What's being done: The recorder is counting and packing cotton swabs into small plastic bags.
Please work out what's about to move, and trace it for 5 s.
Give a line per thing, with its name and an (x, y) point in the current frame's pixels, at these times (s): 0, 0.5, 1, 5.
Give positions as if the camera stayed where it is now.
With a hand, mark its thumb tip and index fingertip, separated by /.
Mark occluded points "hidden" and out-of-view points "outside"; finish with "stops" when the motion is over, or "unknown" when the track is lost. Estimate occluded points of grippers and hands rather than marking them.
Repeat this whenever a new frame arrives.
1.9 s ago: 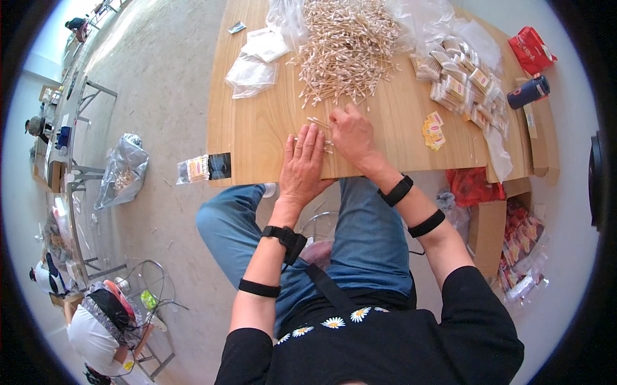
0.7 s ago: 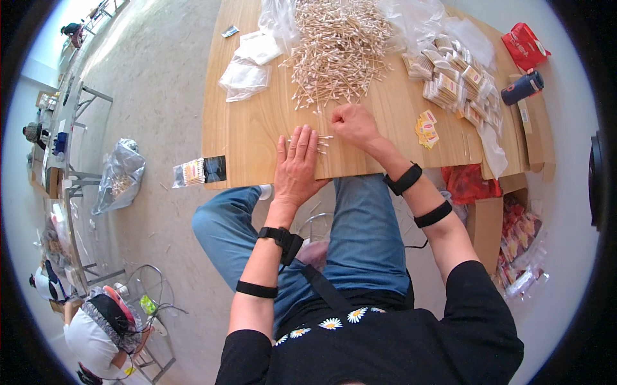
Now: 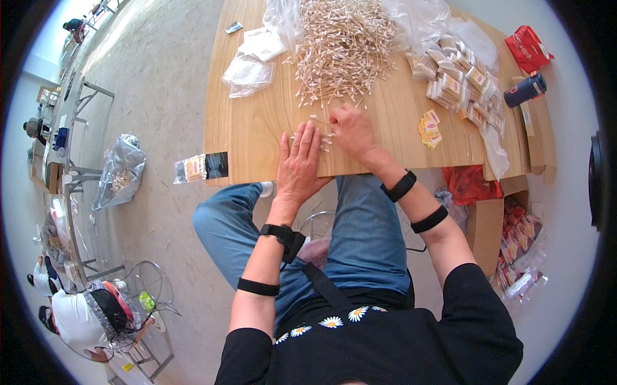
right hand: (332, 124)/(335, 123) (324, 101)/(336, 98) (329, 123)/(330, 123) unknown

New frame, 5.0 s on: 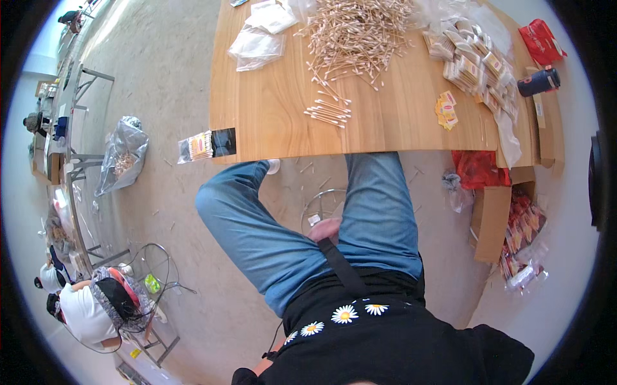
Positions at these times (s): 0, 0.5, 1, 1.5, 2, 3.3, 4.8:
left hand: (304, 311)/(310, 310) (269, 301)/(271, 300) (288, 179)/(271, 150) (328, 156)/(299, 114) (330, 162)/(312, 117) (332, 166)/(320, 120) unknown

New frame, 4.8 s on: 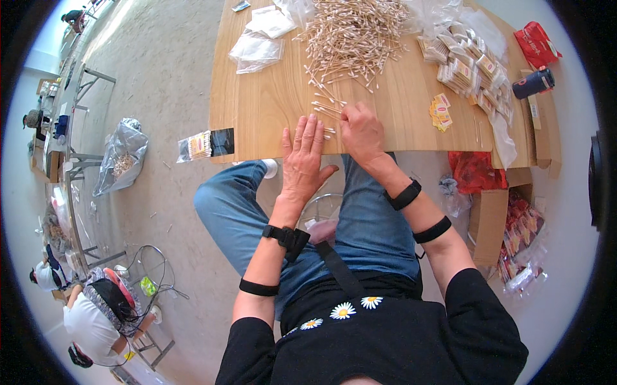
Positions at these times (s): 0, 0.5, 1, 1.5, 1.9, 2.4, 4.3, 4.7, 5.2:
right hand: (343, 119)/(345, 117) (330, 124)/(331, 123) (331, 122)/(334, 120) (336, 94)/(337, 95) (345, 103)/(348, 102) (347, 105)/(350, 102) (333, 111)/(333, 110) (327, 88)/(329, 86) (340, 99)/(341, 95)

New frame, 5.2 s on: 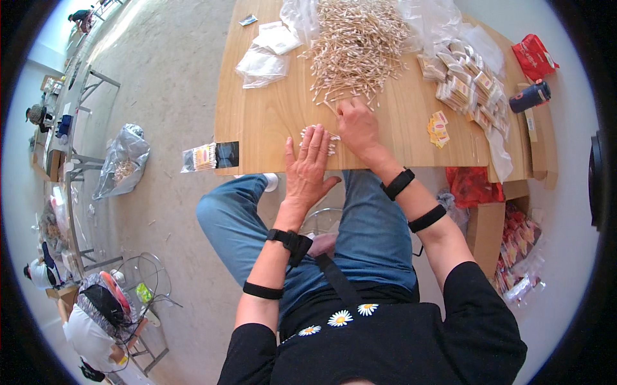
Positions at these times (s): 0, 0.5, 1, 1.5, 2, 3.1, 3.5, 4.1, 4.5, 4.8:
small row of cotton swabs: (318, 143) (317, 144) (317, 144) (315, 148) (315, 148) (277, 148) stops
right hand: (341, 116)/(342, 112) (336, 125)/(335, 123) (334, 123)/(333, 122) (328, 119)/(329, 117) (330, 134)/(328, 133) (297, 174)/(289, 135) (296, 177)/(290, 136) (298, 173)/(289, 137) (297, 172)/(290, 137) (296, 177)/(290, 137)

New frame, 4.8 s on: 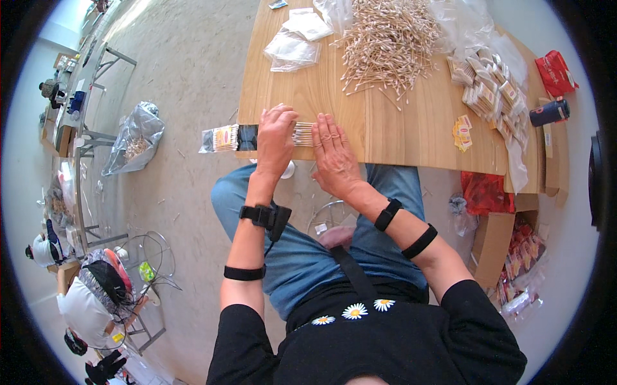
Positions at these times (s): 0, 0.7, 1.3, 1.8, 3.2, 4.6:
left hand: (291, 123)/(296, 117) (277, 118)/(289, 107) (274, 118)/(289, 108) (276, 117)/(291, 108) (294, 154)/(287, 118) (295, 171)/(288, 149)
right hand: (318, 166)/(316, 125) (304, 163)/(303, 124) (303, 156)/(303, 122) (301, 155)/(302, 121) (306, 156)/(307, 117) (307, 156)/(300, 121)

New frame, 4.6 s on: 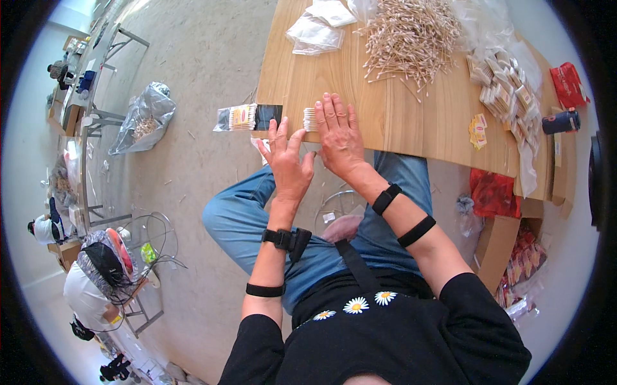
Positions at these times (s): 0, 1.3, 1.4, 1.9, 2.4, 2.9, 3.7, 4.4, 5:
left hand: (311, 155)/(306, 132) (314, 150)/(306, 124) (314, 149)/(306, 124) (314, 150)/(304, 121) (314, 150)/(304, 122) (316, 146)/(304, 118) (316, 160)/(307, 138) (316, 156)/(307, 132) (316, 155)/(306, 129)

